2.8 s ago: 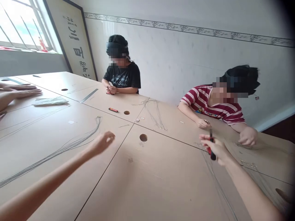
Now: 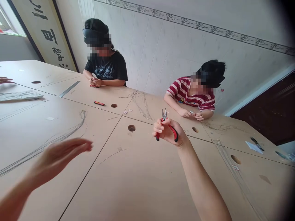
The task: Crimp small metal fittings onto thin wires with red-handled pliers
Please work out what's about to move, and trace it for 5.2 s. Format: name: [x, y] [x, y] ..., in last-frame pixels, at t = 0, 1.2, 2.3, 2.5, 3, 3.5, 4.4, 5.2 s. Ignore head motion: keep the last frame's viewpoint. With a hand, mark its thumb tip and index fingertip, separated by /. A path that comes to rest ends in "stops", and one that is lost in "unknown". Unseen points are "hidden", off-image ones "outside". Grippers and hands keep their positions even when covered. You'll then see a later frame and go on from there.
red-handled pliers: [166, 126] [171, 133] [192, 153] [162, 140] [152, 138] [153, 142] [157, 140] [157, 138]
thin metal wire: [121, 150] [154, 143] [154, 159] [147, 152] [140, 143] [141, 146] [139, 147] [139, 150]
left hand: [87, 146]/[89, 146] [149, 131]/[149, 135] [136, 126]/[136, 129] [143, 132]/[144, 138] [140, 133]/[145, 128] [144, 136]/[146, 133] [144, 134]/[143, 141] [144, 134]/[141, 144]
right hand: [162, 124]/[164, 125] [166, 132]/[166, 134] [178, 147]/[174, 141] [152, 132]/[147, 128] [141, 130]/[145, 138] [144, 138]/[145, 143] [150, 134]/[149, 138] [147, 135]/[148, 140]

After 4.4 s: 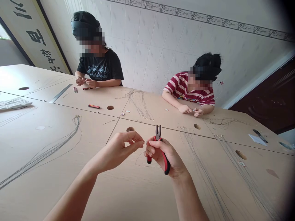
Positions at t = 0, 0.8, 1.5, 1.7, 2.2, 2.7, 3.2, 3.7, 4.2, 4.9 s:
red-handled pliers: [158, 148] [158, 145] [162, 147] [159, 146] [160, 147] [161, 150] [159, 152] [163, 151] stops
thin metal wire: [138, 157] [138, 162] [139, 160] [140, 161] [141, 162] [141, 160] [139, 165] [134, 171] stops
left hand: [142, 142]/[142, 150] [142, 142]/[140, 153] [142, 137]/[141, 150] [144, 138]/[143, 151] [147, 137]/[147, 149] [143, 136]/[147, 135] [146, 146]/[157, 145] [142, 143]/[146, 149] [146, 143]/[144, 152] [147, 143]/[143, 151]
right hand: [149, 141]/[149, 146] [147, 143]/[148, 148] [150, 142]/[151, 146] [148, 142]/[147, 146] [148, 140]/[148, 141] [148, 146]/[148, 150] [146, 151]/[147, 153] [149, 148]/[148, 145] stops

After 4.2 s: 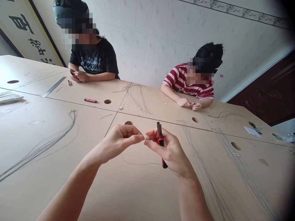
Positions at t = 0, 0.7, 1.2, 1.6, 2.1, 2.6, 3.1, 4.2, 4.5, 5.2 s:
right hand: [146, 140]/[147, 136] [147, 140]/[147, 137] [149, 137]/[148, 141] [148, 137]/[149, 144] [147, 137]/[149, 144] [147, 138]/[149, 145] [147, 139]/[150, 146] [147, 139]/[150, 147] [147, 141]/[150, 148] [150, 142]/[152, 148]

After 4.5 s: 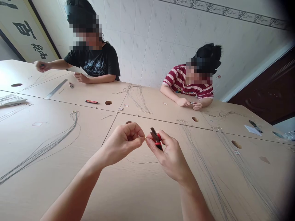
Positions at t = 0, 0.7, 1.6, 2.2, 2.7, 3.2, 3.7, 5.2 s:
red-handled pliers: [157, 140] [160, 141] [160, 142] [159, 141] [159, 142] [158, 140] [160, 142] [164, 133]
thin metal wire: [132, 162] [131, 163] [131, 163] [130, 164] [129, 164] [129, 164] [129, 164] [147, 173]
left hand: [143, 138]/[141, 142] [144, 136]/[141, 144] [143, 134]/[142, 140] [143, 136]/[143, 142] [142, 137]/[143, 142] [144, 134]/[141, 140] [144, 133]/[143, 139] [124, 155]/[96, 218]
right hand: [148, 138]/[151, 145] [150, 139]/[153, 145] [150, 139]/[153, 146] [149, 140]/[151, 146] [149, 140]/[151, 147] [149, 140]/[152, 147] [148, 139]/[150, 146] [161, 120]/[160, 126]

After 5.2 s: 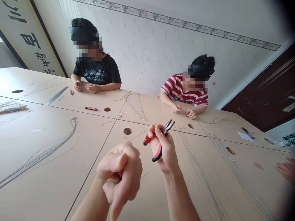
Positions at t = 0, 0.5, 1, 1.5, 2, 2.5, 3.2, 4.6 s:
red-handled pliers: [159, 139] [155, 142] [149, 150] [145, 143] [153, 138] [160, 133] hidden [153, 142]
thin metal wire: [144, 174] [116, 166] [117, 143] [122, 136] [135, 138] [146, 144] hidden [143, 137]
left hand: [125, 156]/[100, 213] [98, 105]/[119, 120] [42, 95]/[75, 79] [111, 116]/[123, 114] [126, 131]/[132, 143] [147, 143]/[145, 167] [108, 114]/[135, 133] [138, 135]/[140, 142]
right hand: [157, 127]/[156, 133] [154, 129]/[154, 135] [138, 143]/[140, 148] [132, 138]/[134, 145] [142, 131]/[143, 135] [153, 125]/[153, 128] unknown

